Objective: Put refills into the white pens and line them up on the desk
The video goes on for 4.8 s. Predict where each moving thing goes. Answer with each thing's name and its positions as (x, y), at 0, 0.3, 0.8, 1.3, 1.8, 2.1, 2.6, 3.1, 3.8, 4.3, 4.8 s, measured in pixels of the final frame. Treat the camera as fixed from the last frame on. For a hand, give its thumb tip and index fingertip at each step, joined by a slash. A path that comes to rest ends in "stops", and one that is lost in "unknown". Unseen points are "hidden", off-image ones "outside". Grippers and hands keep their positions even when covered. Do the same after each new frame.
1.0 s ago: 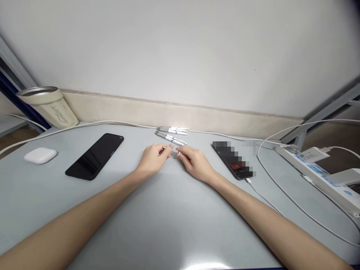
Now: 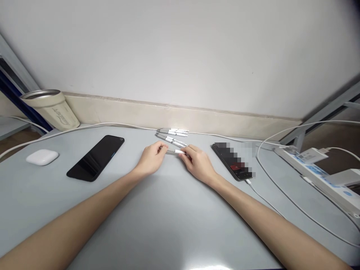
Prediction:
white pen with gray grip: (177, 152) (176, 154) (182, 147) (206, 136) stops
white pen with gray grip: (171, 140) (171, 140) (171, 140) (171, 140) (171, 140) (170, 137) (187, 147) (197, 150) (181, 155) stops
left hand: (168, 147)/(168, 154) (168, 150)/(168, 159) (171, 151)/(171, 150) (169, 155)/(168, 155) (168, 156)/(168, 158) (168, 156)/(168, 159) (169, 157)/(169, 158) (171, 157)/(170, 159) (171, 156)/(173, 146) (176, 155)/(176, 155) (174, 152)/(173, 155)
right hand: (180, 155)/(179, 154) (180, 155)/(181, 159) (190, 149)/(193, 155) (214, 137)/(210, 137) (177, 145)/(176, 144) (175, 139)/(175, 141) (182, 144)/(181, 140) (188, 142)/(202, 157) (176, 158)/(182, 162) (177, 158)/(180, 161) (181, 156)/(183, 163)

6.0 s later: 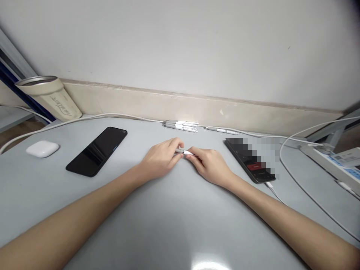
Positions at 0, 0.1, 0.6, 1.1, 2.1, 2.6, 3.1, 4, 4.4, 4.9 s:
white pen with gray grip: (188, 153) (188, 153) (188, 153) (188, 153) (189, 149) (188, 150) (193, 147) (188, 150) stops
left hand: (181, 154)/(182, 149) (180, 151)/(180, 153) (183, 151)/(182, 151) (181, 151)/(180, 154) (173, 146)/(176, 146) (178, 147)/(179, 150) (173, 143)/(175, 143) (178, 148)/(181, 149) (173, 144)/(180, 144) (175, 146)/(181, 142)
right hand: (188, 155)/(192, 161) (188, 155)/(192, 161) (189, 155)/(192, 160) (189, 155)/(190, 160) (195, 152)/(192, 156) (193, 153)/(187, 151) (196, 150)/(192, 150) (193, 153)/(189, 154) stops

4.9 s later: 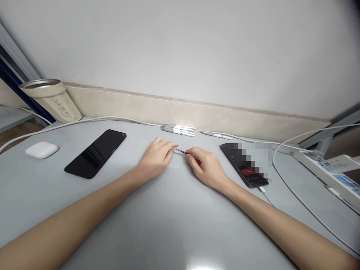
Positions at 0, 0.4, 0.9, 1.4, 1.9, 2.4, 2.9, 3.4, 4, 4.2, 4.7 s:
left hand: (173, 150)/(179, 146) (172, 153)/(179, 148) (174, 151)/(178, 152) (179, 154)/(182, 151) (180, 154)/(180, 156) (177, 147)/(171, 160) (176, 149)/(173, 159) (176, 149)/(174, 158) (178, 153)/(178, 153) (178, 150)/(176, 155) (178, 152)/(176, 158)

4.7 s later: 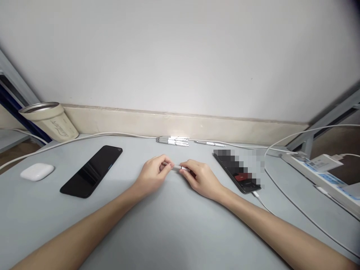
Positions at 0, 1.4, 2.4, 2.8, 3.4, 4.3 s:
white pen with gray grip: (181, 168) (190, 157) (178, 168) (180, 168) (207, 144) (208, 145)
left hand: (173, 164)/(171, 170) (175, 167)/(168, 163) (173, 163)/(163, 175) (174, 162)/(167, 172) (173, 168)/(167, 177) (173, 171)/(169, 178)
right hand: (183, 171)/(179, 169) (191, 159)/(189, 165) (181, 171)/(177, 171) (181, 168)/(181, 175) (209, 144)/(207, 144) (169, 147)/(169, 148)

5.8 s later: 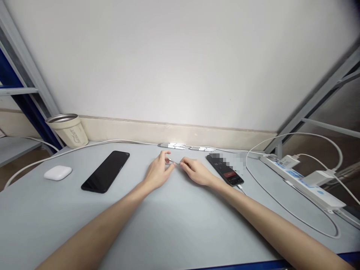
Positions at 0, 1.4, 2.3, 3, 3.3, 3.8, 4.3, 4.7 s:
left hand: (173, 164)/(171, 156) (177, 168)/(177, 167) (177, 167)/(176, 169) (178, 167)/(178, 167) (178, 166)/(177, 170) (178, 167)/(178, 167) (177, 164)/(174, 174) (178, 166)/(178, 168)

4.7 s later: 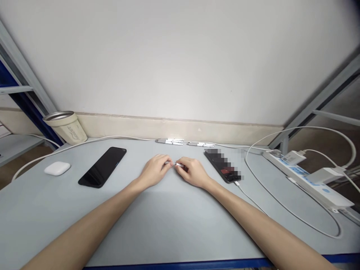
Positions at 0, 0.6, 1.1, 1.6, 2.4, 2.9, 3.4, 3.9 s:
left hand: (172, 163)/(173, 165) (170, 161)/(170, 166) (169, 161)/(171, 163) (166, 159)/(168, 161) (168, 161)/(169, 164) (166, 158)/(167, 160) (168, 159)/(169, 161) (169, 163)/(170, 162)

